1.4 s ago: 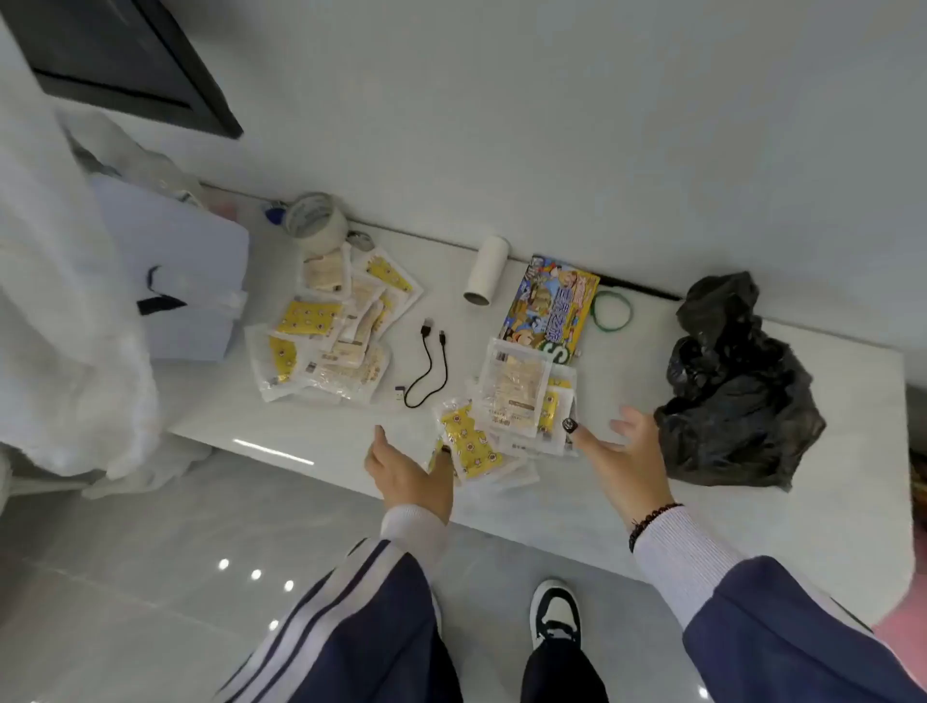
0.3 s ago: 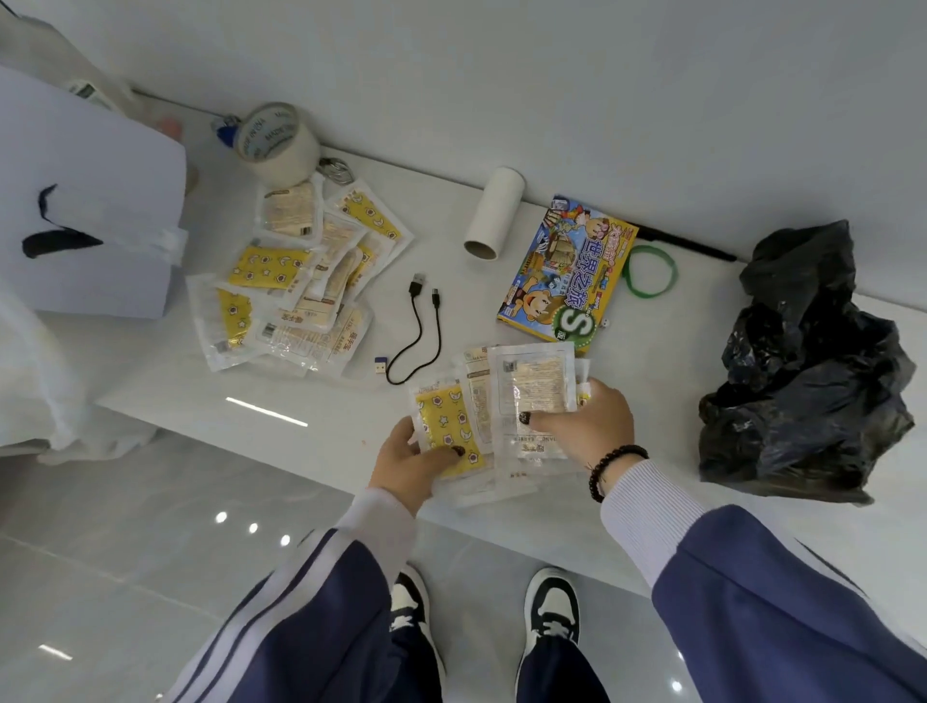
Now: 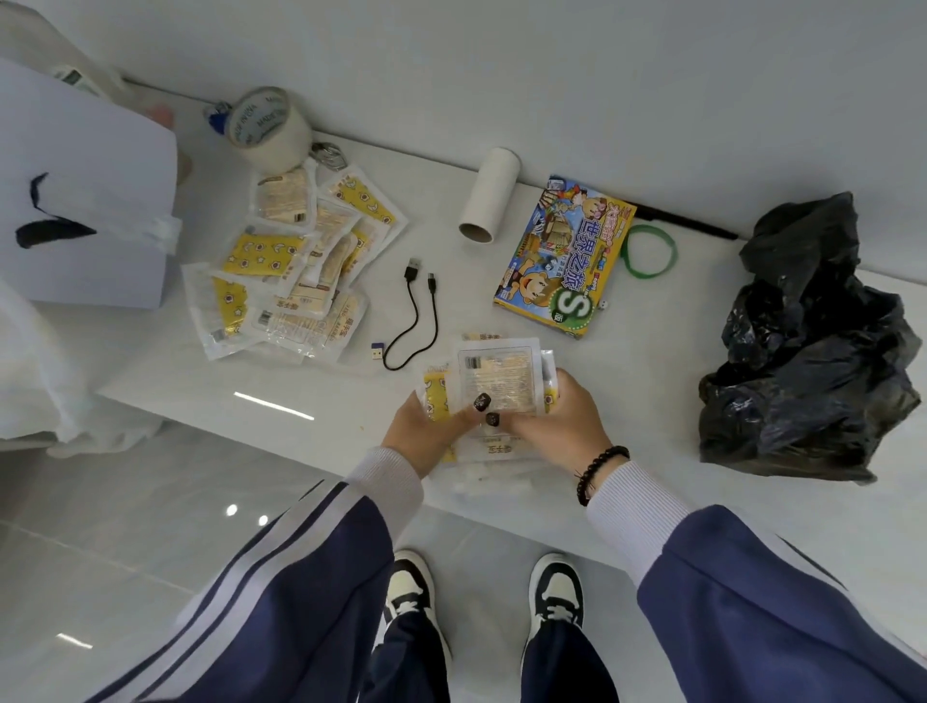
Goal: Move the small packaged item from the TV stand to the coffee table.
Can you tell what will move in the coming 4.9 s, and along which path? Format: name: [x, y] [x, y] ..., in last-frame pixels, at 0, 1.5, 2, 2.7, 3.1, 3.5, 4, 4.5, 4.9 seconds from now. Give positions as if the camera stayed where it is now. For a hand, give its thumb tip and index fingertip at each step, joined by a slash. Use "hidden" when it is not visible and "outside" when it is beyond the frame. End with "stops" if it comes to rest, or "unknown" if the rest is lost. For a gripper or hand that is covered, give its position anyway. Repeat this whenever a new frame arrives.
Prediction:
small stack of snack packets: [492, 394] outside hidden hidden hidden outside outside outside outside
left hand: [487, 402]/[469, 389] outside unknown
right hand: [486, 418]/[512, 381] outside unknown

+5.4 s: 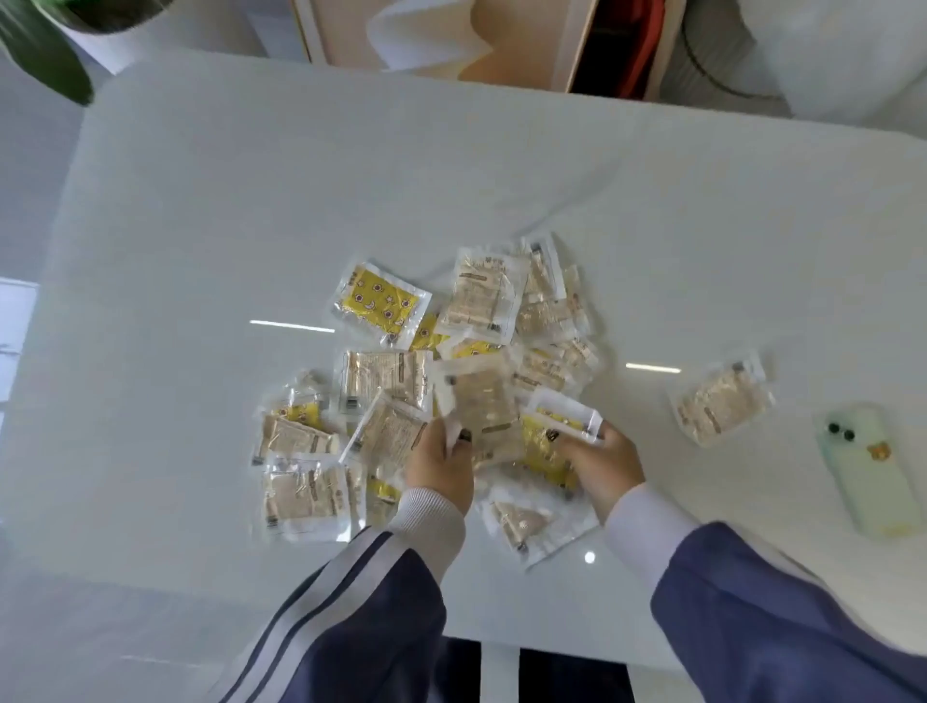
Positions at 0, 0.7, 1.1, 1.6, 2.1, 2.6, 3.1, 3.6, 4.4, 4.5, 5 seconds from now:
small stack of snack packets: [504, 425] [625, 474] [625, 474] [625, 474] hidden hidden hidden hidden hidden hidden hidden
left hand: [460, 434]/[468, 417] [625, 341]/[672, 270] unknown
right hand: [552, 435]/[557, 418] [812, 423]/[804, 375] unknown

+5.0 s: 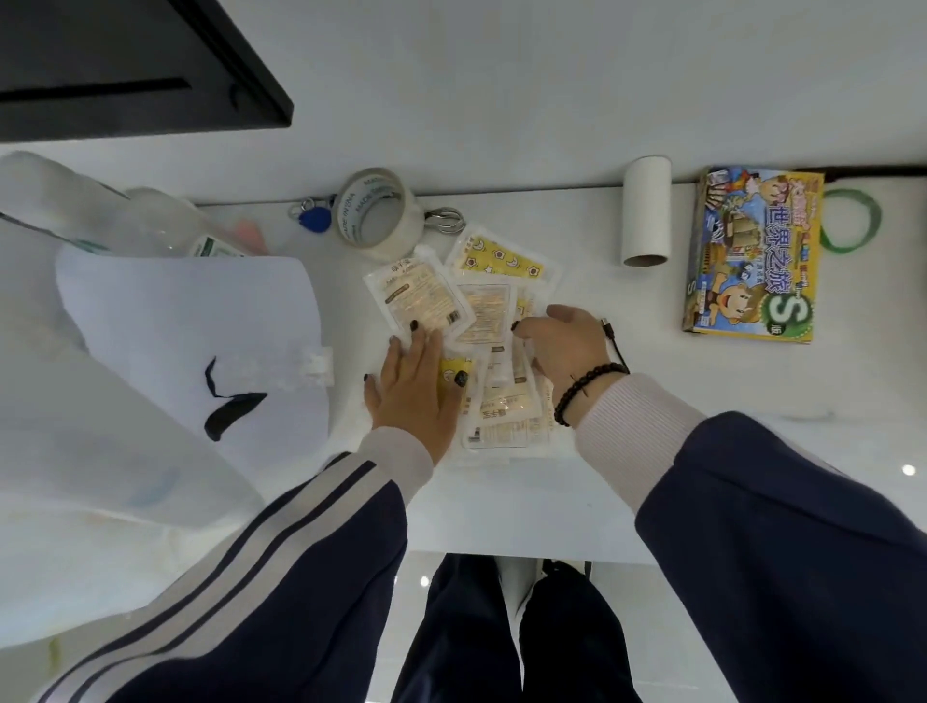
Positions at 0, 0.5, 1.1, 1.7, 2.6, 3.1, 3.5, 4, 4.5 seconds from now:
large bunch of snack packets: [471, 348] [473, 368] [506, 377] [510, 417] [476, 419] [441, 431] [426, 432] [422, 433] [438, 456]
left hand: [453, 371]/[431, 323] [471, 420]/[464, 359] [464, 441]/[384, 421] [433, 485]/[411, 451] [464, 445]/[445, 418] [428, 460]/[408, 431] [404, 462]/[385, 440] [401, 464]/[375, 452] [404, 490]/[384, 465]
right hand: [515, 325]/[543, 311] [463, 325]/[492, 326] [551, 329]/[605, 346] [563, 381]/[557, 365] [506, 414]/[526, 421] [585, 432]/[577, 357] [581, 392]/[612, 401] [485, 389]/[537, 320] [513, 433]/[519, 410]

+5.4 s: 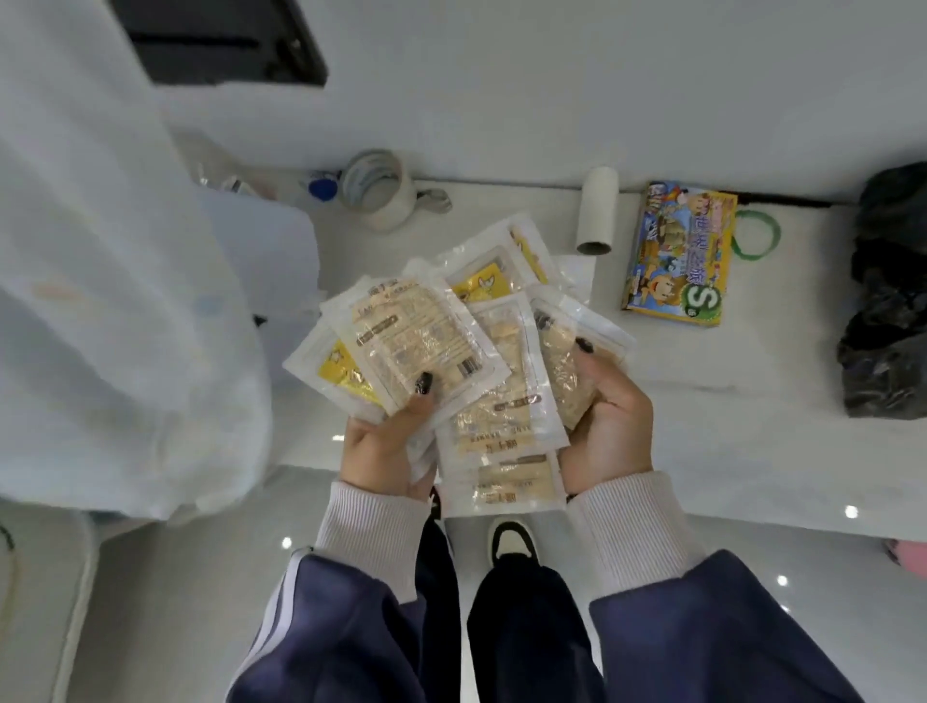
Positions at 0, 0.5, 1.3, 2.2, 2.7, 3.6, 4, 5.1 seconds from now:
large bunch of snack packets: [463, 362] [325, 484] outside outside outside outside outside outside
left hand: [446, 394]/[436, 363] [266, 561]/[268, 508] outside outside outside outside outside outside
right hand: [558, 352]/[533, 329] [393, 427]/[364, 419] outside outside outside outside outside outside

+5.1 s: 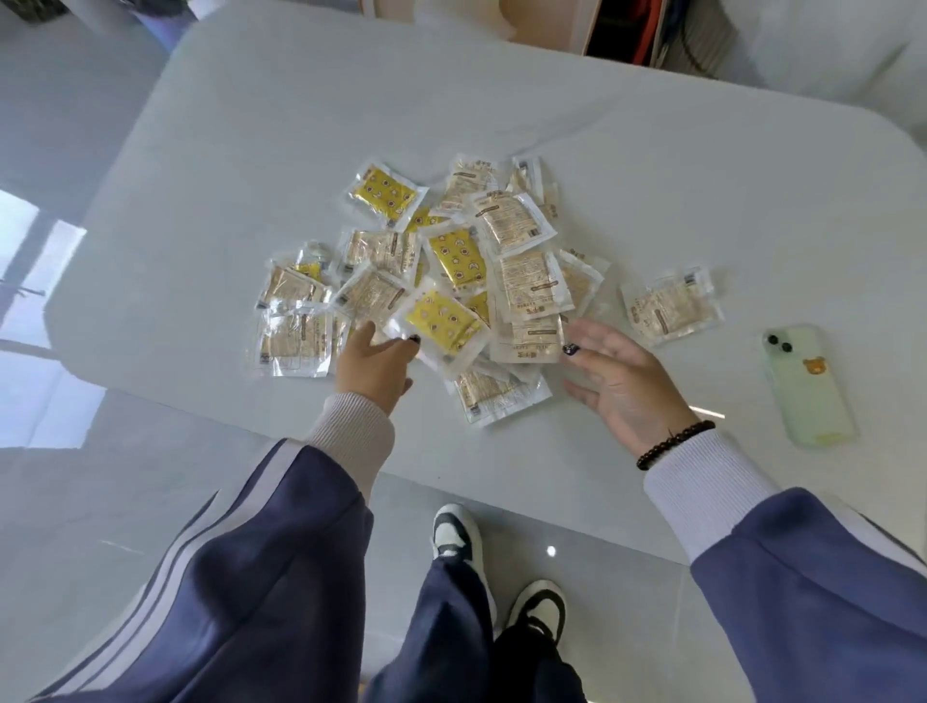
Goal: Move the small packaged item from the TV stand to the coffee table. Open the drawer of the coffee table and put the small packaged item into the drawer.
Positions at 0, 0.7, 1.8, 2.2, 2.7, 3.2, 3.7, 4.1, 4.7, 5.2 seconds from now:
white drawer with clear handle: [428, 464] [428, 464] [428, 464] [428, 464] [428, 464] [437, 447] [421, 484] [425, 491] [423, 518] [423, 517]
left hand: [415, 342]/[371, 323] [367, 418]/[385, 405] [424, 418]/[419, 413] [422, 420]/[417, 422] [383, 489]/[398, 482] [399, 505]/[420, 470] [384, 528]/[403, 513] [366, 532]/[360, 499] [340, 598]/[346, 550] [353, 631]/[345, 574]
right hand: [567, 352]/[564, 319] [497, 438]/[483, 417] [479, 436]/[469, 431] [482, 440]/[471, 432] [462, 490]/[458, 457] [459, 549]/[450, 501] [453, 549]/[446, 503] [444, 583]/[442, 537] [415, 630]/[436, 604] [395, 661]/[422, 626]

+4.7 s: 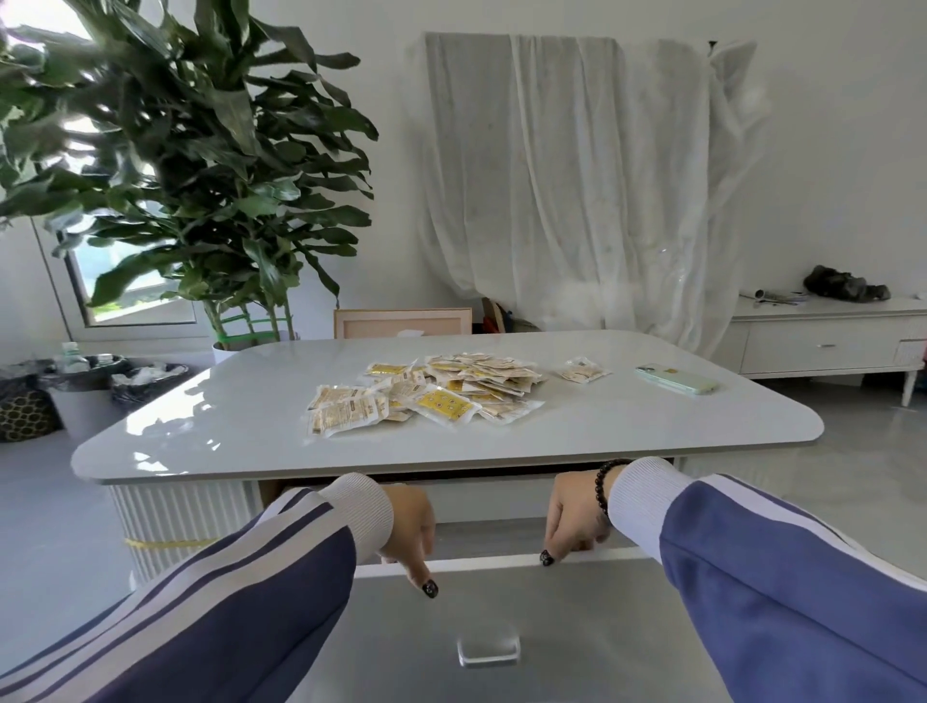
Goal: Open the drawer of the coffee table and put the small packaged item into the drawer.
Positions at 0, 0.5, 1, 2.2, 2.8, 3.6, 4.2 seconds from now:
white drawer with clear handle: [488, 638] [487, 650] [461, 545] stops
yellow snack packet: [443, 404] [443, 404] [443, 404] [472, 400] [476, 380] [470, 409] [470, 409]
yellow snack packets in clear wrap: [349, 413] [349, 413] [349, 413] [371, 377] [399, 414] [373, 402] [272, 397]
left hand: [440, 588]/[427, 554] [476, 575]/[438, 555] [415, 424]/[416, 416] [374, 378]/[367, 388] [394, 387]/[375, 380] [377, 407]/[366, 373] [280, 384]/[264, 396]
right hand: [544, 561]/[551, 551] [540, 578]/[549, 566] [493, 426]/[489, 422] [482, 412]/[476, 388] [486, 388]/[487, 367] [393, 395]/[406, 399] [358, 391]/[356, 372]

